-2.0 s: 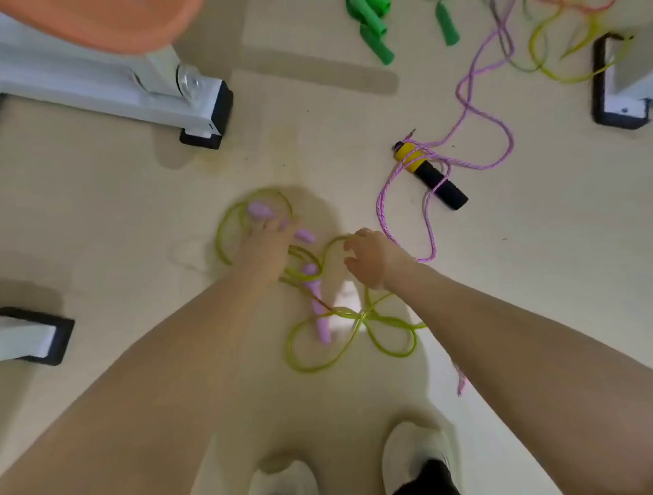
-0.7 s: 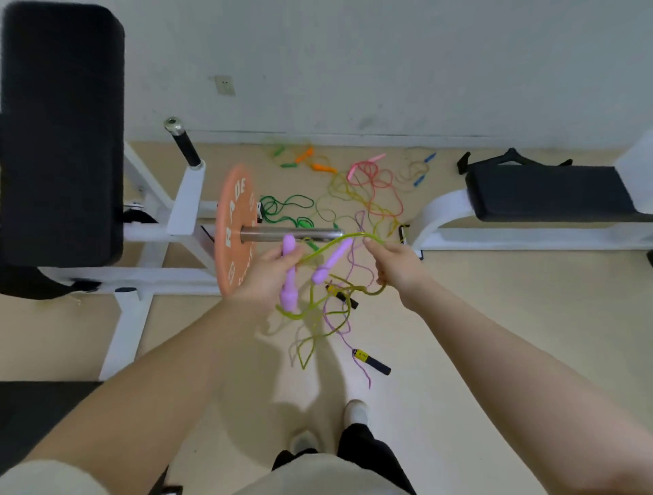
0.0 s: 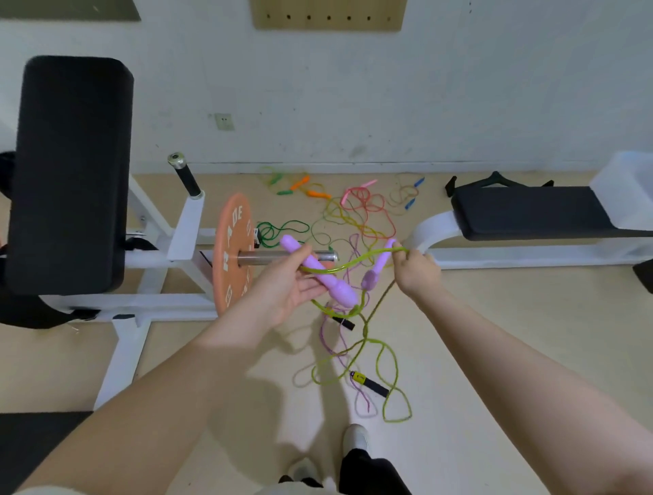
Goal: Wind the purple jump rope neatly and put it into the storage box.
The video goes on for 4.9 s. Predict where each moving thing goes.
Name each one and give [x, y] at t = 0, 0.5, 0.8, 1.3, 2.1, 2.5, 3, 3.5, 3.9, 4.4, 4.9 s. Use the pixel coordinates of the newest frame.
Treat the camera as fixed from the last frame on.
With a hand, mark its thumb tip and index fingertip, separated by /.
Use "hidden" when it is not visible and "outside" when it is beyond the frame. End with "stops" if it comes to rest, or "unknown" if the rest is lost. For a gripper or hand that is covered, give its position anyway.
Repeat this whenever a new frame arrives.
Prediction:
green jump rope with purple handles: [349, 296] [324, 310] [345, 296] [358, 297] [355, 283] [339, 290] [357, 302] [363, 279] [362, 274] [390, 294] [386, 290]
left hand: [310, 245]/[321, 260] [289, 252]/[299, 261] [301, 243]/[296, 287] [339, 265]/[333, 276] [259, 276]/[263, 287] [307, 253]/[317, 252] [301, 218]/[315, 215] [373, 239]/[361, 246] [335, 231]/[344, 241] [411, 265]/[394, 241] [390, 253]/[378, 234]
right hand: [403, 250]/[402, 266] [357, 290]/[351, 289] [380, 234]/[376, 238] [358, 269]/[360, 226] [407, 229]/[427, 234] [380, 251]/[390, 274] [368, 301]/[389, 309] [370, 223]/[398, 236] [382, 248]/[374, 220] [384, 233]/[370, 227] [394, 219]/[381, 228]

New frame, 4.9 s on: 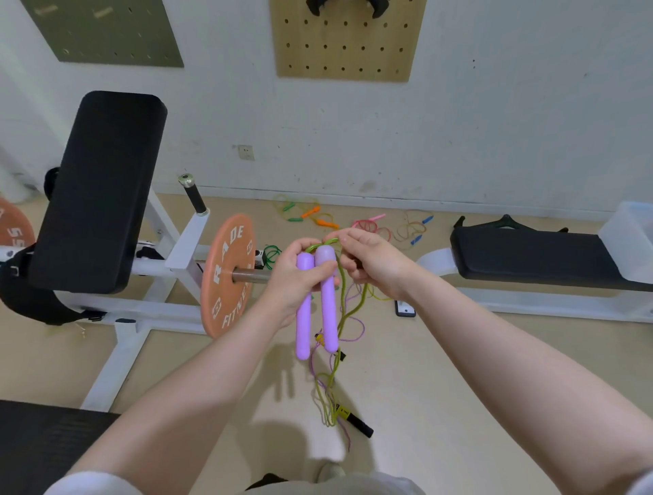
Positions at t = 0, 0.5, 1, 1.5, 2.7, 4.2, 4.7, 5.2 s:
green jump rope with purple handles: [323, 301] [314, 267] [310, 256] [323, 263] [328, 271] [350, 328] [334, 304] [341, 257]
left hand: [334, 268]/[324, 249] [323, 243]/[329, 210] [312, 220]/[304, 197] [320, 233]/[321, 215] [315, 293]/[310, 287] [315, 324]/[318, 314] [307, 301]/[304, 303] [341, 289]/[337, 285]
right hand: [340, 237]/[324, 243] [335, 250]/[347, 282] [290, 309]/[308, 288] [329, 297]/[345, 286] [328, 303]/[341, 326] [364, 339]/[372, 330] [341, 289]/[356, 291] [343, 282]/[358, 315]

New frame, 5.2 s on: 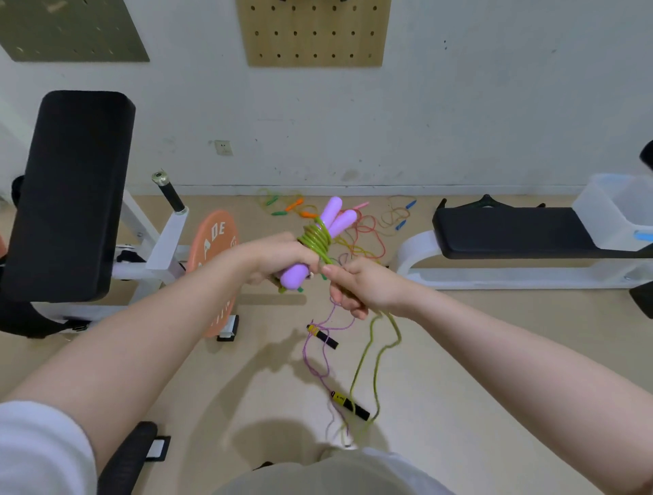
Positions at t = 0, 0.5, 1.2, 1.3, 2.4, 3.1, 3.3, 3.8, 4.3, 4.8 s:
green jump rope with purple handles: [316, 242] [338, 314] [300, 266] [303, 257] [341, 320] [299, 267] [314, 271] [335, 331] [300, 268] [299, 283]
left hand: [319, 274]/[315, 271] [314, 321]/[308, 306] [289, 278]/[281, 278] [294, 275]/[285, 282] [316, 312]/[318, 306] [292, 297]/[281, 309] [310, 304]/[294, 301] [315, 320]/[313, 314] [293, 292]/[280, 301] [307, 315]/[304, 312]
right hand: [320, 266]/[337, 298] [341, 287]/[349, 290] [312, 264]/[317, 277] [316, 254]/[329, 273] [338, 270]/[341, 267] [311, 284]/[313, 305] [323, 297]/[342, 325] [326, 276]/[340, 266] [300, 271]/[319, 269] [300, 304]/[302, 263]

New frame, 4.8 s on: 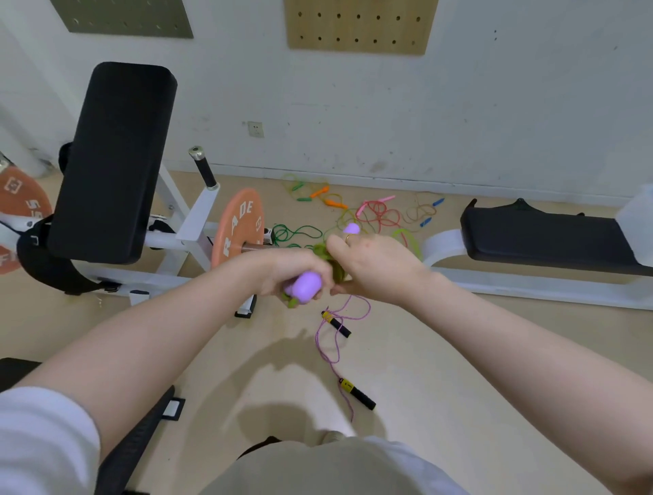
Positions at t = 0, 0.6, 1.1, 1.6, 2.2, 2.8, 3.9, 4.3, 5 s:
green jump rope with purple handles: [326, 260] [327, 250] [325, 252] [341, 230] [334, 259] [327, 283] [312, 260] [320, 266] [336, 254]
left hand: [333, 291]/[329, 289] [329, 276]/[322, 284] [325, 271]/[314, 282] [305, 178]/[348, 246] [358, 264]/[351, 250] [309, 291]/[307, 274] [320, 278]/[321, 262] [334, 274]/[334, 265] [364, 269]/[343, 239]
right hand: [326, 281]/[331, 241] [311, 276]/[346, 243] [309, 294]/[348, 248] [345, 218]/[346, 225] [341, 250]/[348, 266] [334, 270]/[342, 270] [347, 261]/[345, 273] [376, 238]/[368, 229] [354, 236]/[362, 242]

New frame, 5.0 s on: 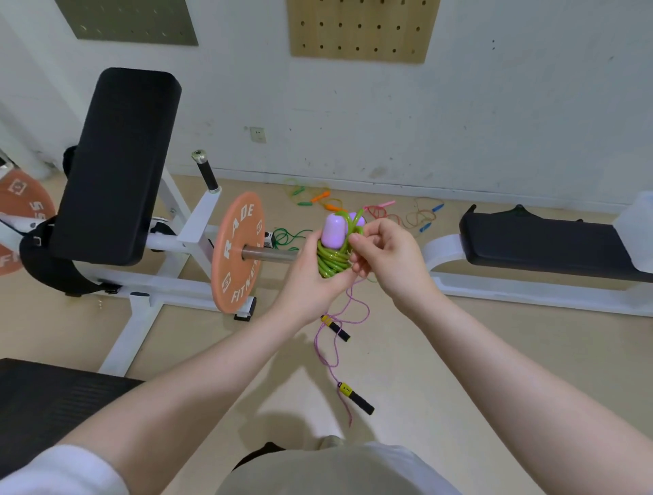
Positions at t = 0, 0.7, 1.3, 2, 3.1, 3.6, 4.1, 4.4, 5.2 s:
green jump rope with purple handles: [335, 253] [332, 256] [345, 254] [342, 255] [327, 247] [386, 273] [487, 325] [646, 318] outside
left hand: [361, 268]/[342, 239] [345, 277]/[327, 238] [354, 276]/[339, 240] [353, 281]/[340, 248] [334, 247]/[335, 246] [402, 261]/[396, 262] [500, 306]/[511, 316] outside outside
right hand: [352, 236]/[360, 241] [354, 225]/[348, 234] [368, 241]/[370, 243] [371, 240]/[369, 229] [342, 238]/[351, 245] [387, 285]/[399, 273] [458, 345]/[500, 307] [615, 320]/outside outside

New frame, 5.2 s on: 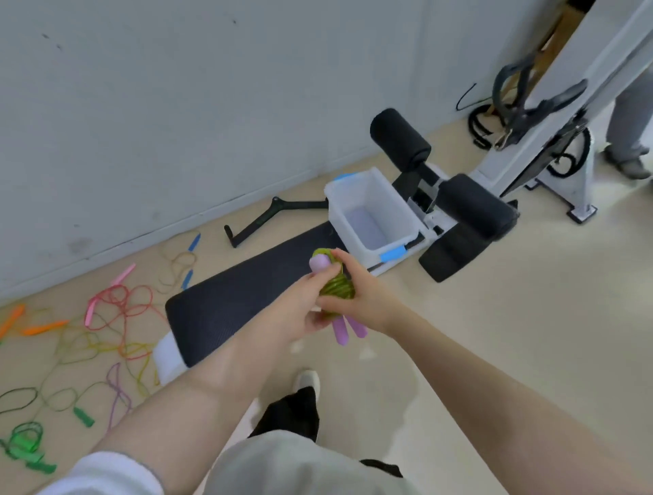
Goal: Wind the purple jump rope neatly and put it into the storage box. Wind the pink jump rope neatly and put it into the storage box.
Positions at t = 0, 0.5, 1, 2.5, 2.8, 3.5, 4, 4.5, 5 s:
green jump rope with purple handles: [336, 288] [373, 205] [355, 226] hidden hidden hidden hidden hidden hidden
pink jump rope with black and yellow handles: [114, 396] [114, 396] [114, 396] [114, 396] [114, 396] outside outside outside outside
left hand: [344, 260]/[354, 281] [342, 180]/[351, 185] [351, 221]/[350, 220] outside outside outside outside outside outside
right hand: [318, 300]/[322, 259] [364, 209]/[372, 193] [357, 232]/[349, 217] outside outside outside outside outside outside

